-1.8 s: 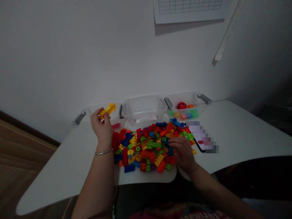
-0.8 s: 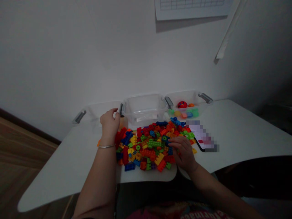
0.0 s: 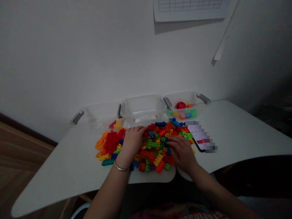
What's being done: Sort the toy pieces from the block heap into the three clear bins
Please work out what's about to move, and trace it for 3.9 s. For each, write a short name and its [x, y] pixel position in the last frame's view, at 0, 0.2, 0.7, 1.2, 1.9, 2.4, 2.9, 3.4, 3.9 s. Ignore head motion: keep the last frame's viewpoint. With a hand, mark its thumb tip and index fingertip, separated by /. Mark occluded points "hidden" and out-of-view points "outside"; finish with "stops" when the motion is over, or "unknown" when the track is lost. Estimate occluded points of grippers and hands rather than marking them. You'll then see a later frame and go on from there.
small red toy piece: [150, 128] [150, 128] [150, 128] [146, 129] [105, 109] [104, 116] [103, 123] [102, 130] [102, 130]
left hand: [142, 134]/[147, 128] [141, 134]/[147, 127] [148, 136]/[150, 127] [146, 133]/[147, 124] [108, 113]/[102, 106] [110, 116]/[110, 116] [111, 116]/[111, 113] [119, 131]/[119, 126] [127, 141]/[125, 133]

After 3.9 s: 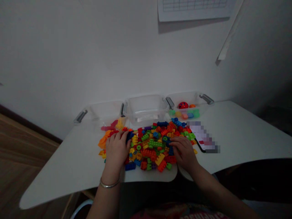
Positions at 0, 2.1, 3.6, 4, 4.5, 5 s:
dark blue toy piece: [130, 136] [99, 111] [116, 122] stops
red toy piece with prongs: [123, 133] [123, 133] [123, 133] [122, 135] [122, 136] [111, 122]
left hand: [130, 139]/[128, 132] [101, 113]/[92, 105] [112, 123]/[113, 120] [122, 135]/[120, 132] [126, 137]/[123, 134] [111, 123]/[111, 120]

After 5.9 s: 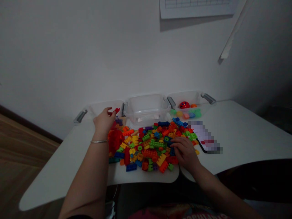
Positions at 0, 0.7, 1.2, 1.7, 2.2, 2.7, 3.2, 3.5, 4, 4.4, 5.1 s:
red toy piece with prongs: [114, 112] [111, 116] [110, 119] stops
light blue toy piece: [180, 122] [180, 122] [180, 122] [180, 122] [179, 122] [177, 121] [181, 118] [171, 134] [162, 146] [132, 129] [109, 112]
left hand: [115, 112]/[112, 109] [115, 112]/[114, 108] [139, 141]/[138, 132] [146, 149]/[146, 140] [147, 148]/[147, 142] [147, 148]/[148, 143] [148, 147]/[148, 141] [147, 148]/[148, 141] [158, 148]/[158, 140] [128, 132]/[129, 127] [106, 114]/[107, 109]
right hand: [175, 147]/[171, 147] [176, 147]/[171, 147] [176, 147]/[172, 146] [185, 126]/[183, 120] [181, 125]/[180, 121] [181, 123]/[180, 123] [182, 122]/[184, 121] [174, 137]/[174, 130] [165, 147]/[163, 141] [177, 146]/[174, 141] [182, 146]/[177, 138]

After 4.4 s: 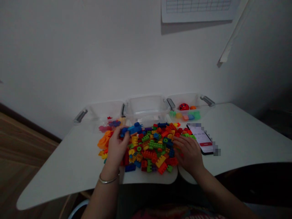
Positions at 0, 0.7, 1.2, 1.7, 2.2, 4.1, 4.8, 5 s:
light blue toy piece: [132, 130] [110, 112] [109, 117] [108, 124] stops
large red toy piece: [114, 140] [114, 140] [114, 140] [114, 140] [114, 140] [107, 103] [117, 115] [117, 116]
left hand: [128, 132]/[128, 128] [106, 114]/[107, 109] [112, 114]/[112, 113] [104, 118]/[106, 113] [114, 142]/[108, 140] [104, 108]/[105, 105] [116, 112]/[115, 116] [116, 112]/[115, 117]

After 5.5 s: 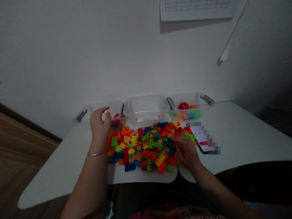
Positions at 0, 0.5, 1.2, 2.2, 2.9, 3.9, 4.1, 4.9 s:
large orange block: [110, 138] [107, 137] [108, 136] [126, 129] hidden [147, 119] stops
left hand: [108, 114]/[109, 108] [106, 138]/[101, 134] [108, 140]/[104, 133] [125, 135]/[122, 126] unknown

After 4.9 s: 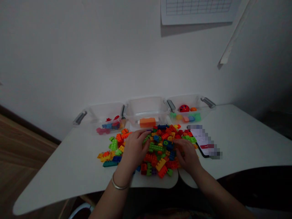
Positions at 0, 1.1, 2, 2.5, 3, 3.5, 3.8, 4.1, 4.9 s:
orange toy piece: [170, 130] [171, 130] [163, 144] [156, 144] [151, 141] [140, 133] [111, 113] [109, 111] hidden
left hand: [148, 139]/[151, 132] [146, 148]/[149, 142] [153, 147]/[153, 138] [153, 147]/[155, 142] [149, 143]/[149, 140] [139, 131]/[139, 129] [109, 113]/[108, 110] [109, 110]/[111, 109] [116, 115]/[115, 118]
right hand: [178, 149]/[173, 143] [175, 131]/[171, 124] [166, 145]/[163, 140] [173, 144]/[172, 135] [176, 143]/[175, 138] [178, 142]/[177, 136] [179, 143]/[177, 136] [178, 143]/[177, 138] [176, 143]/[176, 137]

